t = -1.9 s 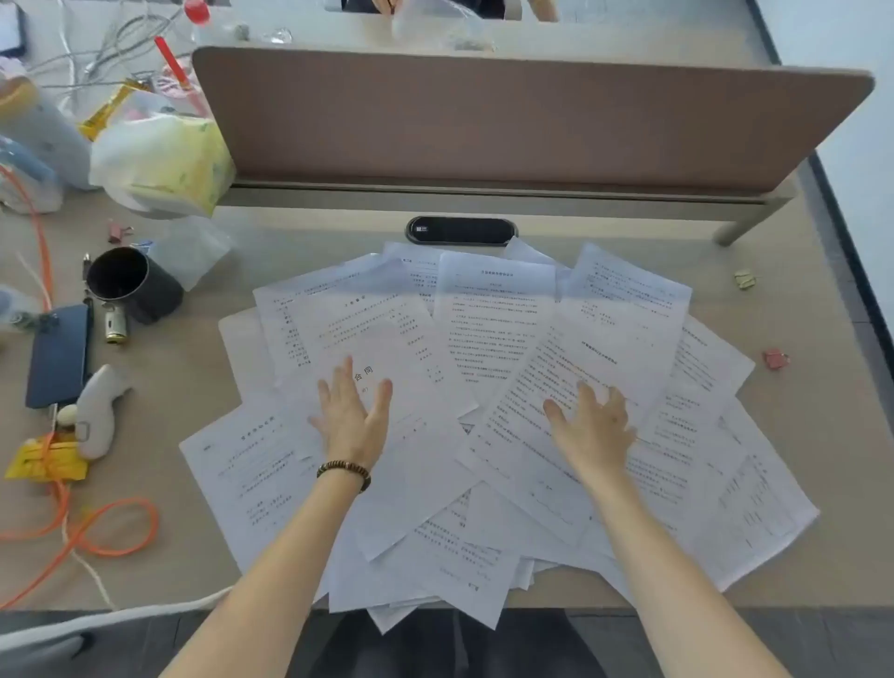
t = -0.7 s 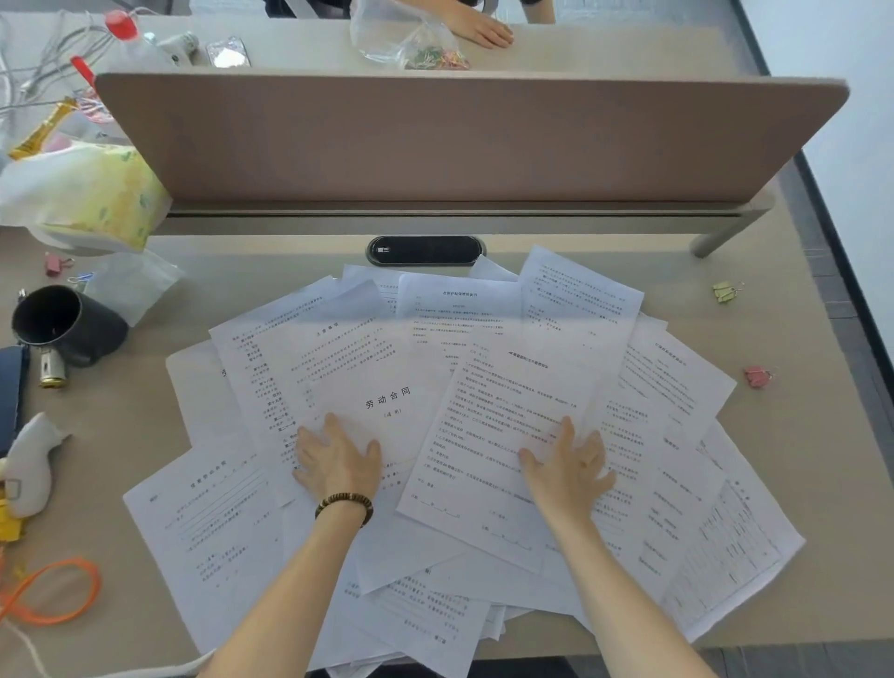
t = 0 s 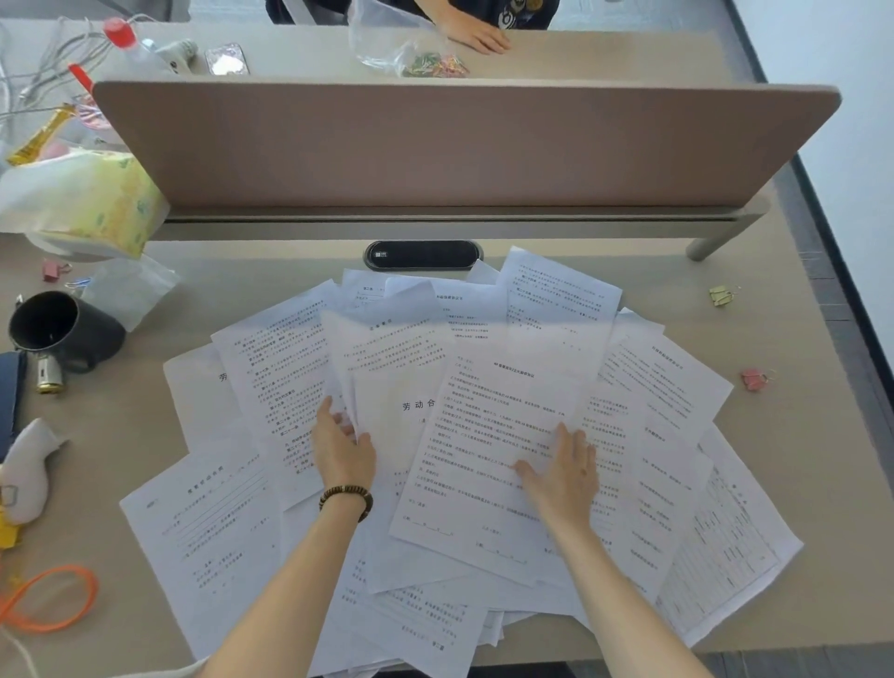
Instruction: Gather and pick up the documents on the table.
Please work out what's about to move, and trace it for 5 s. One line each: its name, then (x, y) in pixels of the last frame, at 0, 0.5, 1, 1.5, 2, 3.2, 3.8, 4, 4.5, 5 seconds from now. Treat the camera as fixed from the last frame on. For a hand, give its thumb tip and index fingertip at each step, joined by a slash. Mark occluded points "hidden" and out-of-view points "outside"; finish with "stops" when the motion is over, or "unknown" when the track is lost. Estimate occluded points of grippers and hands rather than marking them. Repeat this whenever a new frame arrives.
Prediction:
stack of white printed documents: (482, 459) (476, 471) (469, 476) (474, 479) (489, 486) (498, 529) (523, 536) (532, 544) (515, 519) (479, 409)
left hand: (363, 436)/(330, 402) (360, 420)/(359, 441) (360, 431)/(366, 440) (385, 468)/(393, 438) (394, 464)/(411, 450) (461, 497)/(461, 491) (470, 547)/(482, 520) (471, 552)/(485, 523) (457, 541)/(473, 494) (417, 429)/(423, 410)
right hand: (522, 461)/(565, 426) (524, 462)/(573, 425) (529, 468)/(584, 438) (526, 470)/(575, 441) (542, 466)/(600, 442) (547, 476)/(544, 464) (592, 552)/(566, 496) (607, 572)/(576, 511) (594, 516)/(574, 475) (543, 422)/(553, 405)

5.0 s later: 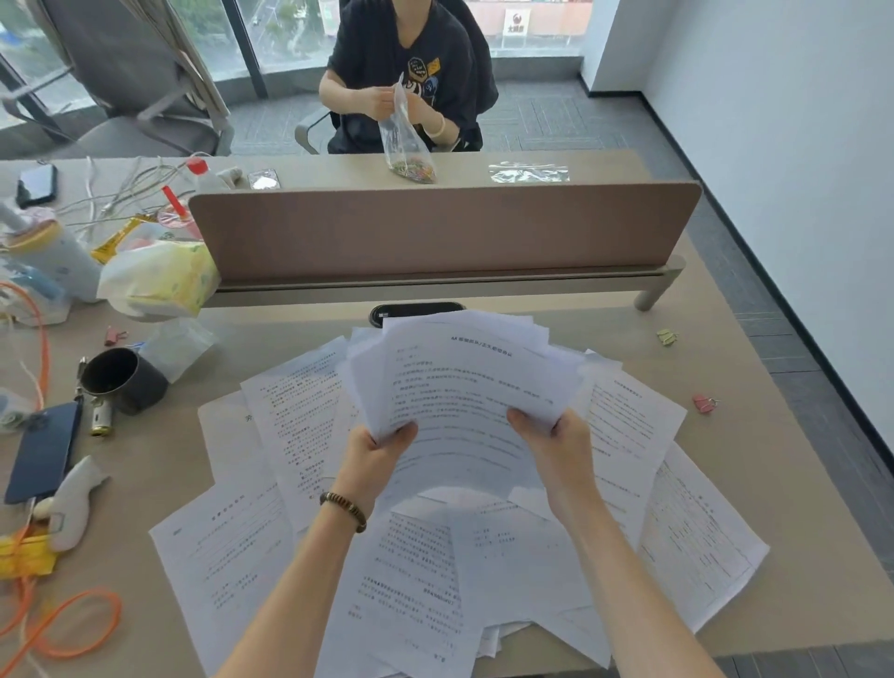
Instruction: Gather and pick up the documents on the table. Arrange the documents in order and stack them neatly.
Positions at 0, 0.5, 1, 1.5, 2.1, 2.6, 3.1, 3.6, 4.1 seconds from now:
stack of white printed documents: (461, 405) (447, 403) (444, 424) (457, 493) (435, 452) (392, 493) stops
left hand: (415, 427)/(418, 413) (404, 423)/(401, 404) (399, 436)/(401, 422) (426, 538)/(419, 488) (400, 464)/(406, 455) (353, 486)/(357, 486) stops
right hand: (509, 410)/(515, 394) (495, 406)/(496, 408) (510, 430)/(509, 438) (515, 496)/(508, 473) (490, 470)/(488, 465) (509, 498)/(530, 463) (506, 497)/(532, 475) (518, 489)/(549, 446) (507, 489)/(533, 461)

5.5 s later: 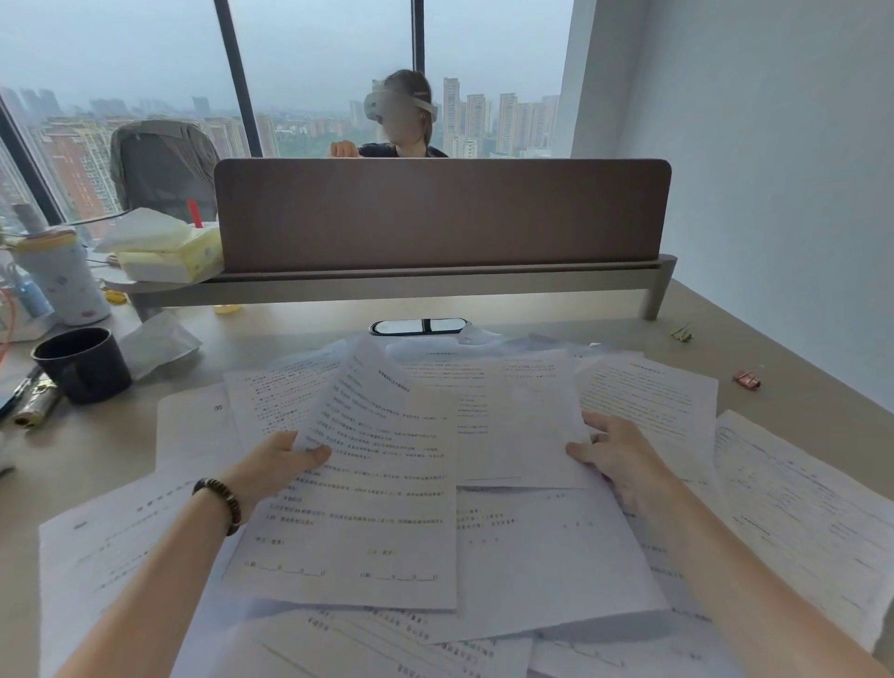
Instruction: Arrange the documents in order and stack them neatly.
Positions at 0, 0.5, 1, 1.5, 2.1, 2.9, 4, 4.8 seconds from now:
stack of white printed documents: (366, 482) (382, 501) (413, 501) (385, 482) (409, 509) (414, 496) (404, 490) (449, 462)
thin bunch of white printed sheets: (514, 426) (514, 434) (530, 433) (541, 462) (578, 487) (595, 479) (577, 412) (459, 453)
left hand: (327, 452)/(339, 456) (349, 459)/(364, 462) (383, 455)/(390, 454) (332, 455)/(344, 452) (359, 475)/(368, 477) (358, 463)/(370, 459) (360, 478)/(364, 465) (386, 446)/(391, 426)
right hand: (566, 456)/(560, 424) (547, 423)/(545, 423) (532, 443)/(539, 426) (555, 458)/(560, 455) (635, 483)/(656, 465) (640, 476)/(686, 454) (583, 327)/(575, 306) (508, 431)/(496, 425)

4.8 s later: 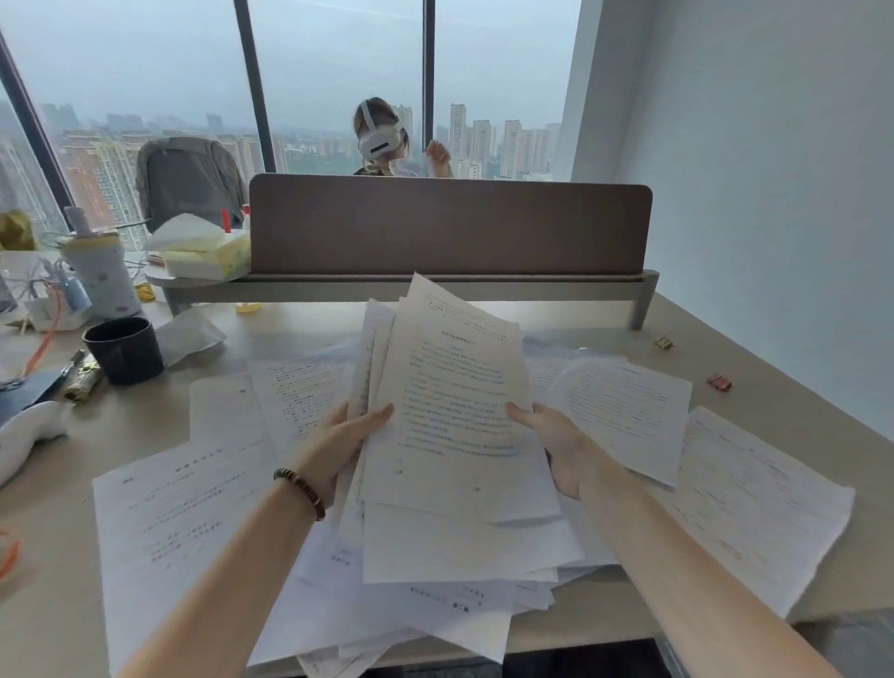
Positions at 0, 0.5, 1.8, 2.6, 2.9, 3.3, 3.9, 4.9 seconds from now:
stack of white printed documents: (450, 433) (450, 332) (449, 370) (442, 412) (442, 462) stops
thin bunch of white printed sheets: (458, 426) (450, 332) hidden hidden hidden hidden hidden hidden
thick bunch of white printed sheets: (615, 426) (615, 426) (615, 426) (615, 426) (606, 448) (597, 444) (601, 440) (633, 441)
left hand: (397, 415)/(401, 402) (392, 349)/(394, 350) (416, 379)/(413, 363) (398, 389)/(407, 389) (401, 433)/(406, 435) stops
right hand: (501, 410)/(491, 406) (512, 352)/(518, 331) (514, 338)/(529, 305) (559, 389)/(577, 385) (562, 440)/(587, 428) (567, 444)/(592, 433) (562, 442)/(598, 399) (654, 439)/(665, 448)

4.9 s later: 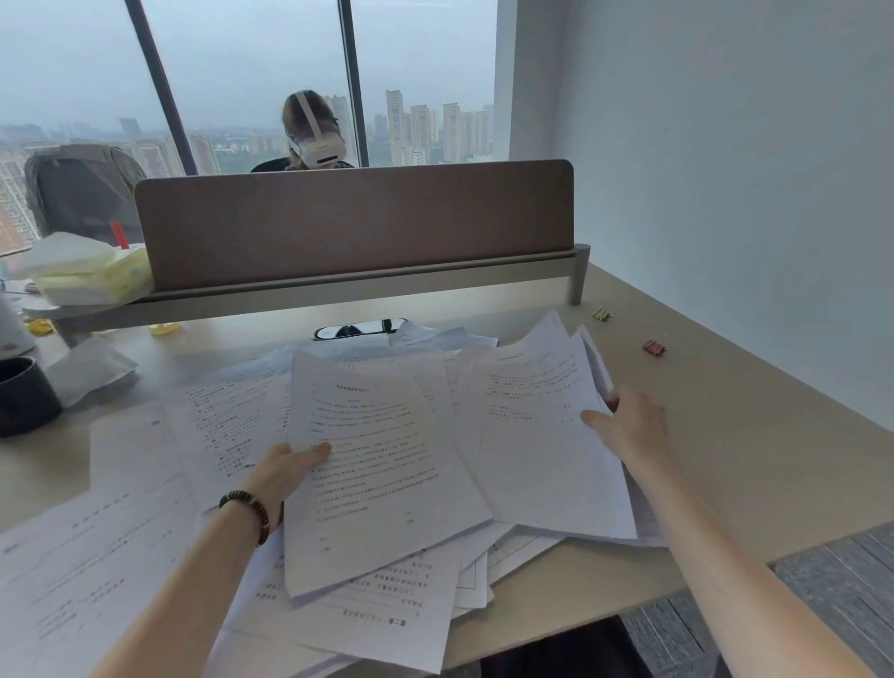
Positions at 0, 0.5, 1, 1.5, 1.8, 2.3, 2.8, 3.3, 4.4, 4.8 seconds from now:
stack of white printed documents: (377, 468) (379, 467) (378, 468) (318, 460) (391, 403) (363, 355) (355, 378) (365, 400) (366, 370) (363, 362)
thick bunch of white printed sheets: (545, 433) (556, 435) (504, 348) (359, 389) (328, 421) (261, 374) hidden hidden hidden hidden
left hand: (331, 451)/(338, 450) (334, 446)/(339, 450) (338, 450)/(339, 454) (298, 388)/(329, 406) (327, 404)/(333, 391) (310, 380)/(307, 368) (293, 375)/(302, 347) (303, 391)/(311, 363) (311, 361)/(314, 348) (317, 388)/(321, 378)
right hand: (590, 415)/(601, 423) (579, 401)/(582, 394) (509, 284)/(515, 274) (469, 312)/(475, 298) (451, 378)/(446, 378) (445, 366)/(445, 347) (424, 335)/(430, 295) (438, 328)/(438, 298) (427, 329)/(432, 303) (432, 355)/(418, 341)

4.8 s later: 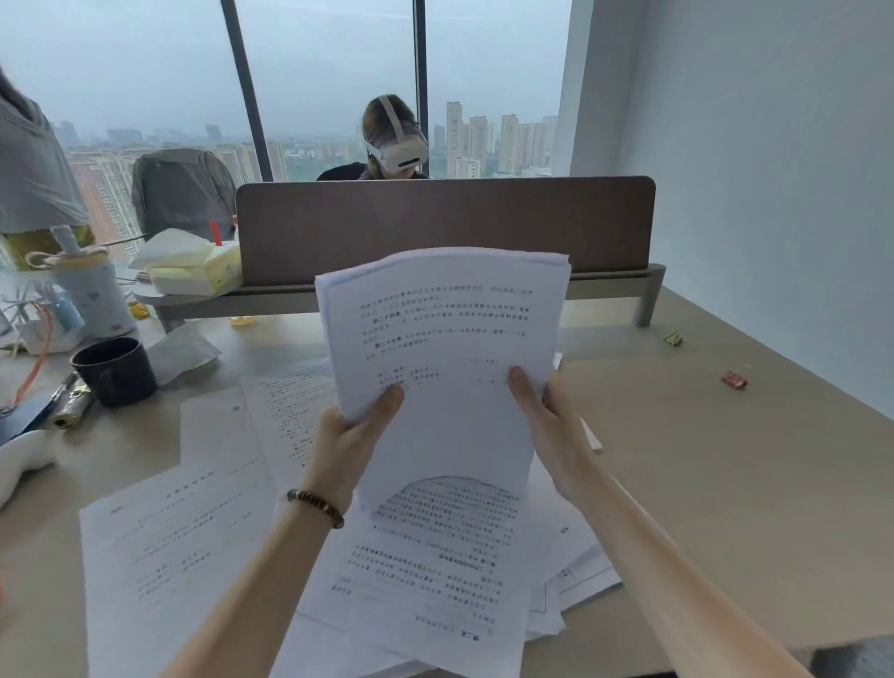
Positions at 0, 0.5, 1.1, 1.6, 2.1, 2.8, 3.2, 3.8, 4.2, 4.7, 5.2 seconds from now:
stack of white printed documents: (444, 370) (417, 432) (398, 472) (399, 471) (400, 466) (400, 456) (398, 464) (391, 466) (386, 466) (389, 467) (392, 473)
loose pile of white printed sheets: (440, 559) (440, 559) (440, 559) (508, 476) (510, 491) (515, 504) (518, 497) (527, 494) (520, 492) (525, 490) (530, 484)
left hand: (400, 392)/(405, 383) (368, 410)/(378, 416) (354, 447)/(355, 458) (356, 447)/(359, 455) (354, 443)/(359, 449) (356, 435)/(360, 441) (355, 441)/(361, 442) (351, 443)/(356, 443) (348, 443)/(352, 443) (347, 445)/(353, 445) (351, 452)/(356, 453)
right hand: (512, 369)/(496, 354) (504, 382)/(494, 407) (518, 441)/(551, 426) (545, 426)/(556, 399) (555, 444)/(561, 436) (525, 459)/(538, 433) (540, 471)/(549, 448) (567, 451)/(569, 454) (558, 464)/(566, 455) (564, 451)/(581, 463) (580, 424)/(588, 419)

